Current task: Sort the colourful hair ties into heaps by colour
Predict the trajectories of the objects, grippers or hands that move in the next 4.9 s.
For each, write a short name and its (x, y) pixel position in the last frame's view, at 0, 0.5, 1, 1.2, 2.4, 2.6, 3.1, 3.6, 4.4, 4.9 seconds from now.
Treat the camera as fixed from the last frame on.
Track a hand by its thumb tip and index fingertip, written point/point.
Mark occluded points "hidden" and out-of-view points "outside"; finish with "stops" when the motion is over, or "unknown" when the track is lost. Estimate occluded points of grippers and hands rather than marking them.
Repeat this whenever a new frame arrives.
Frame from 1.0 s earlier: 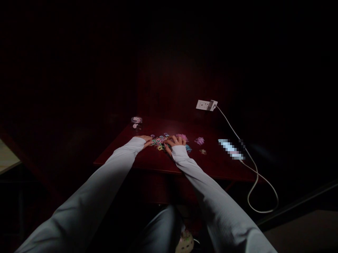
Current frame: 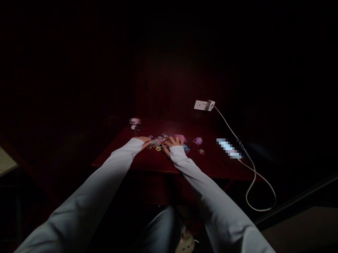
small tan hair tie: hidden hidden hidden hidden hidden (161, 141) (161, 141) (188, 141) (202, 151) hidden
left hand: (151, 142)/(151, 142) (151, 145)/(149, 147) (150, 143)/(149, 145) (150, 145)/(147, 146) (159, 139)/(155, 142) (160, 139)/(156, 143) (159, 139)/(156, 142) (156, 136)/(155, 139) stops
right hand: (163, 145)/(162, 144) (162, 145)/(161, 144) (162, 145)/(161, 144) (162, 146)/(161, 144) (162, 140)/(162, 140) (161, 140)/(161, 140) (161, 141)/(160, 142) (189, 142)/(188, 142) (204, 150)/(204, 151) (205, 148)/(204, 148)

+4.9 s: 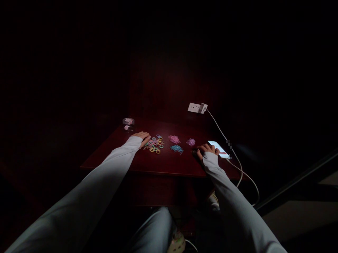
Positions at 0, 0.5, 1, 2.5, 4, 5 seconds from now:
small tan hair tie: hidden hidden hidden (150, 141) (193, 147) (193, 147)
left hand: (150, 137)/(148, 140) (144, 131)/(144, 136) (146, 132)/(144, 136) (150, 137)/(149, 142) (150, 137)/(150, 140) (149, 134)/(149, 138)
right hand: (198, 149)/(196, 149) (166, 150)/(164, 147) (148, 147)/(146, 145) (151, 139)/(151, 142) (192, 144)/(193, 146) (191, 144)/(191, 144)

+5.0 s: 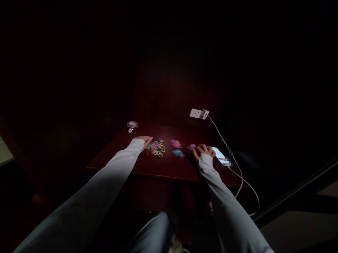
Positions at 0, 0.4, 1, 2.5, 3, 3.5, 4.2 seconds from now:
small blue hair tie: hidden hidden hidden hidden (156, 146) (157, 145) (181, 148)
right hand: (192, 149)/(192, 149) (150, 152)/(151, 150) (150, 152)/(152, 151) (153, 149)/(154, 150) (157, 145)/(158, 148) (158, 144)/(158, 146) (182, 147)/(182, 149)

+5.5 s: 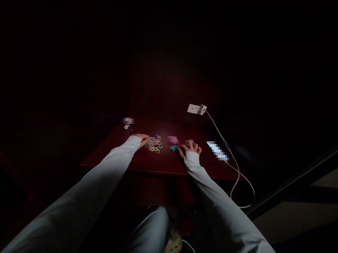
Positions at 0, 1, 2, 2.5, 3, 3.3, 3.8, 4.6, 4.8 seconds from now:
small blue hair tie: hidden hidden hidden hidden hidden (155, 141) (169, 144) (178, 148) hidden
right hand: (179, 148)/(178, 146) (164, 143)/(161, 140) (159, 142)/(159, 143) (156, 143)/(157, 144) (157, 144)/(157, 144) (155, 143)/(154, 143) (170, 142)/(169, 142) (181, 149)/(180, 147) (166, 149)/(166, 147)

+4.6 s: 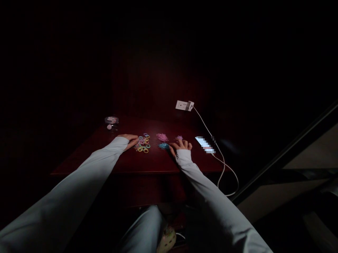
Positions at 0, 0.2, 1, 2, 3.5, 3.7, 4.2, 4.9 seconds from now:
small tan hair tie: hidden hidden (144, 143) (187, 144) hidden hidden hidden hidden
small tan hair tie: hidden hidden hidden hidden (144, 143) (146, 141) (183, 143) hidden
right hand: (170, 146)/(169, 144) (155, 147)/(154, 146) (143, 144)/(145, 144) (189, 142)/(189, 144) (143, 143)/(144, 145) (145, 142)/(146, 144) (183, 139)/(183, 143) (159, 144)/(158, 141)

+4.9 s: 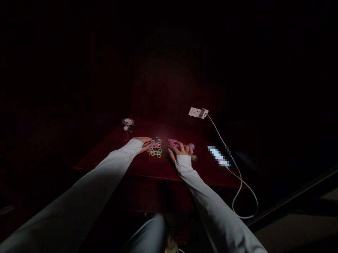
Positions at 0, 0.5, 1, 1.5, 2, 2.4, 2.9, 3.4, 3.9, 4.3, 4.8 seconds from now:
small tan hair tie: hidden hidden hidden hidden hidden hidden hidden hidden hidden (161, 149) (189, 151)
left hand: (151, 145)/(150, 146) (151, 145)/(150, 146) (151, 144)/(149, 146) (153, 144)/(151, 146) (154, 142)/(154, 143) (157, 146)/(157, 146) (156, 145)/(156, 146) stops
right hand: (171, 150)/(169, 147) (164, 148)/(165, 149) (160, 151)/(161, 152) (160, 150)/(161, 151) (160, 150)/(160, 151) (159, 148)/(160, 149) (159, 148)/(160, 147) (158, 151)/(159, 151) (159, 150)/(160, 151) (161, 148)/(162, 150) (189, 149)/(189, 152)

